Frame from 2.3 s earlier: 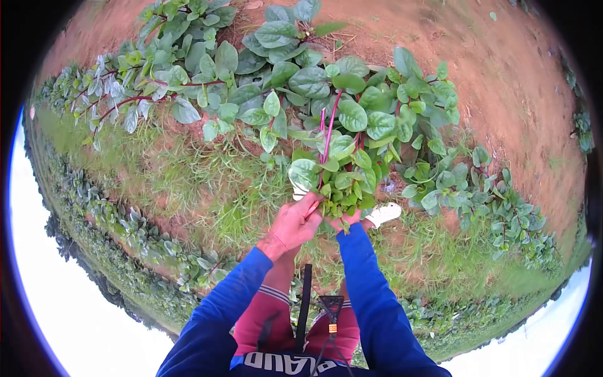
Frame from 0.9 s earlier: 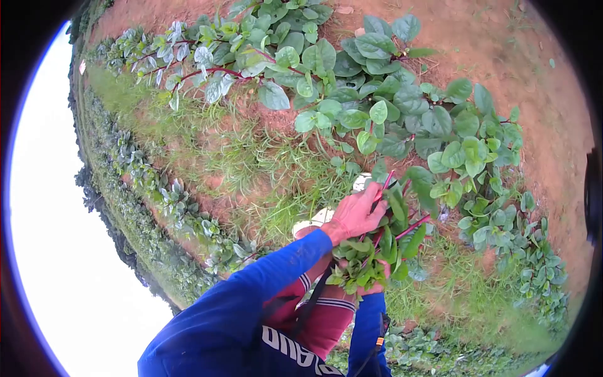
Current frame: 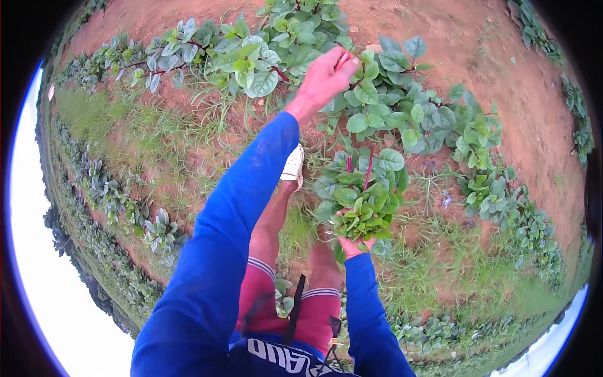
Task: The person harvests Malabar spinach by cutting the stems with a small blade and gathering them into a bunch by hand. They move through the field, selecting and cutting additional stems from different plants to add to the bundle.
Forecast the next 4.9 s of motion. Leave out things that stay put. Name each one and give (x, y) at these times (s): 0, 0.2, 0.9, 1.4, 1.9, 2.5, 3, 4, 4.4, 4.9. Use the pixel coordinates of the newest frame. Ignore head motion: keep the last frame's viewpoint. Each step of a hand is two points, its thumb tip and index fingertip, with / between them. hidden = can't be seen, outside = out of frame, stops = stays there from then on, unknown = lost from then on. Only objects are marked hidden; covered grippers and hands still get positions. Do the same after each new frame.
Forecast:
bunch of Malabar spinach stems: (363, 198) (349, 183) (338, 147) (369, 172) (376, 180) (380, 181) (377, 183) (307, 120) (292, 150) (278, 158)
small red-handled knife: (366, 51) (346, 25) (304, 162) hidden hidden hidden hidden (278, 134) (231, 130) (154, 113)
left hand: (361, 56)/(350, 64) (357, 27)/(349, 38) (304, 163)/(306, 158) (345, 110)/(340, 114) (349, 119)/(347, 129) (354, 121)/(356, 131) (359, 114)/(356, 124) (279, 138)/(277, 133) (228, 130)/(240, 119) (248, 126)/(243, 129)
right hand: (376, 216)/(360, 205) (364, 203)/(347, 191) (357, 170)/(335, 155) (388, 183)/(371, 172) (392, 191)/(375, 183) (397, 190)/(382, 179) (390, 190)/(372, 183) (328, 144)/(309, 136) (306, 162)/(282, 154) (297, 175)/(271, 168)

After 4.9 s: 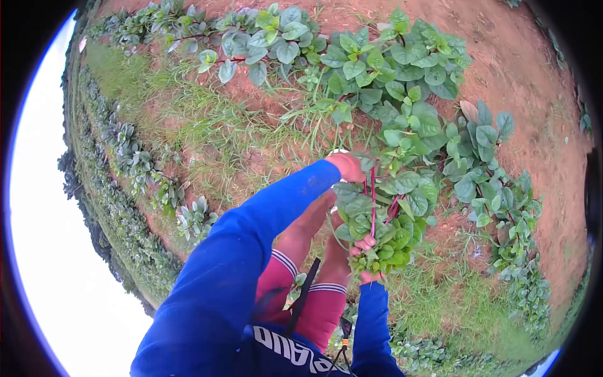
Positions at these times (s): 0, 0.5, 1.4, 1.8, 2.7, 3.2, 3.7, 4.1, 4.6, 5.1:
bunch of Malabar spinach stems: (384, 221) (316, 172) (254, 90) (248, 94) (204, 137) (127, 95) (137, 66) (131, 53) (125, 43) (125, 50)
small red-handled knife: (254, 137) (184, 99) (226, 66) (200, 96) (158, 163) (133, 163) (120, 127) (111, 89) (121, 66) (117, 59)
left hand: (361, 179)/(349, 173) (189, 87)/(192, 94) (223, 66)/(227, 68) (234, 82)/(234, 85) (159, 162)/(162, 167) (132, 161)/(137, 164) (119, 126)/(122, 128) (111, 86)/(114, 87) (120, 63)/(123, 63) (116, 59)/(119, 57)
right hand: (397, 242)/(378, 232) (329, 185)/(298, 175) (264, 89)/(250, 90) (261, 96)/(242, 96) (194, 156)/(197, 145) (129, 93)/(124, 98) (137, 67)/(135, 69) (132, 51)/(129, 56) (125, 44)/(124, 47) (131, 46)/(130, 50)

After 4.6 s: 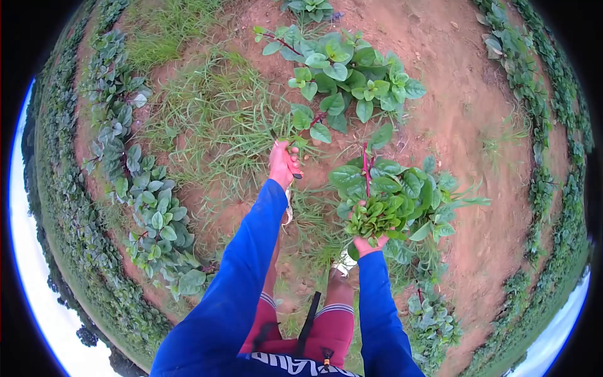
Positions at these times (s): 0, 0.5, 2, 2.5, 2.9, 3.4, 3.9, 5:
bunch of Malabar spinach stems: (388, 200) (330, 139) (296, 112) (288, 103) (288, 97) (278, 75) (238, 38) outside
small red-handled knife: (281, 149) (303, 143) (266, 43) (282, 44) (295, 45) (310, 46) hidden outside
left hand: (285, 139)/(286, 140) (304, 146)/(307, 139) (265, 49)/(268, 50) (262, 58)/(263, 67) (284, 73)/(282, 75) (306, 40)/(302, 48) outside outside
right hand: (394, 216)/(376, 199) (348, 151)/(330, 140) (300, 121)/(290, 107) (293, 111)/(281, 97) (289, 108)/(282, 96) (276, 88)/(272, 75) (232, 48)/(229, 38) outside

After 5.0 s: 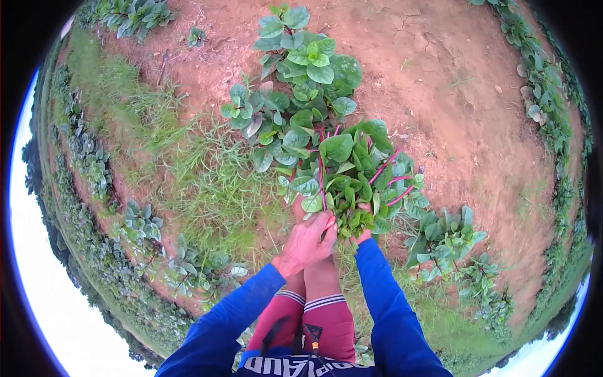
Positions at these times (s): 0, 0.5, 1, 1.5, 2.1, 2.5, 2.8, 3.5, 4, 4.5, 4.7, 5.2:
bunch of Malabar spinach stems: (353, 184) (357, 182) (385, 193) (332, 104) (268, 82) (271, 99) (268, 103) (197, 222) (210, 260) (164, 203) (135, 162) (103, 84)
small red-handled knife: (329, 224) (314, 138) (286, 60) (264, 7) (216, 102) (223, 54) hidden hidden hidden hidden hidden (74, 85)
left hand: (333, 225)/(332, 209) (315, 145)/(311, 145) (282, 56)/(278, 60) (271, 11)/(271, 18) (215, 101)/(221, 96) (219, 53)/(217, 56) (245, 73)/(245, 73) (147, 130)/(147, 131) (149, 166)/(148, 162) (98, 165)/(99, 166) (90, 159)/(92, 160) (73, 83)/(76, 85)
right hand: (361, 194)/(349, 190) (365, 200)/(353, 197) (382, 224)/(370, 221) (331, 115)/(321, 99) (267, 105)/(259, 103) (257, 112)/(247, 111) (252, 113)/(248, 112) (195, 242)/(193, 231) (202, 269)/(201, 260) (162, 221)/(158, 213) (133, 181)/(129, 173) (101, 92)/(101, 85)

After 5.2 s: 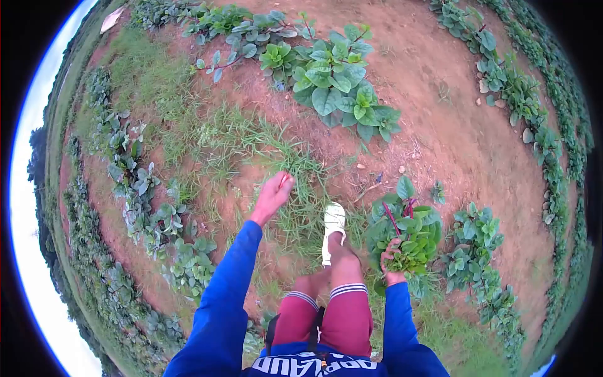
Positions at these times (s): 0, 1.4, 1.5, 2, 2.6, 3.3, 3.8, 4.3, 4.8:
bunch of Malabar spinach stems: (407, 236) (321, 112) (329, 130) (345, 134) (340, 160) (340, 130) (300, 85) (296, 97) (297, 106)
small red-handled knife: (285, 179) (288, 104) (288, 108) (289, 108) (291, 109) (318, 74) (270, 72) (297, 36) (297, 44)
left hand: (292, 178)/(288, 182) (285, 105)/(294, 101) (284, 107)/(295, 104) (294, 106)/(294, 109) (292, 106)/(287, 113) (323, 72)/(317, 75) (269, 73)/(275, 71) (295, 35)/(294, 37) (310, 27)/(308, 29)
right hand: (414, 250)/(406, 237) (325, 141)/(322, 138) (331, 138)/(323, 133) (352, 148)/(340, 139) (352, 172)/(339, 164) (337, 144)/(326, 129) (297, 101)/(289, 97) (291, 103)/(284, 95) (289, 114)/(282, 103)

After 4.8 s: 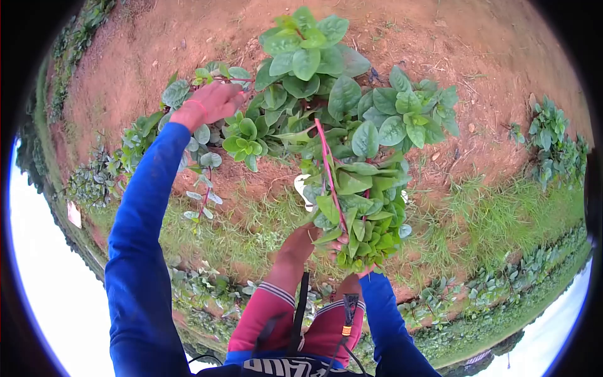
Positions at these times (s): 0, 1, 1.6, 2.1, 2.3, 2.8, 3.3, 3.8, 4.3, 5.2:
bunch of Malabar spinach stems: (360, 207) (342, 140) (331, 156) (353, 165) (353, 167) (357, 196) (311, 261) (238, 225) (206, 220) (218, 224)
small red-handled knife: (283, 162) (307, 174) (314, 210) hidden hidden hidden (198, 258) (189, 232) (186, 247) (196, 196)
left hand: (246, 92)/(242, 90) (314, 173)/(311, 176) (310, 216)/(313, 206) (295, 111)/(285, 114) (320, 101)/(311, 101) (247, 133)/(237, 131) (198, 255)/(201, 252) (194, 237)/(194, 231) (189, 251)/(190, 240) (193, 199)/(198, 191)
right hand: (364, 230)/(346, 226) (365, 156)/(341, 149) (364, 178)/(346, 171) (373, 190)/(347, 186) (364, 191)/(345, 189) (384, 223)/(368, 219) (323, 277)/(311, 273) (245, 233)/(231, 226) (220, 231)/(211, 225) (227, 235)/(216, 230)

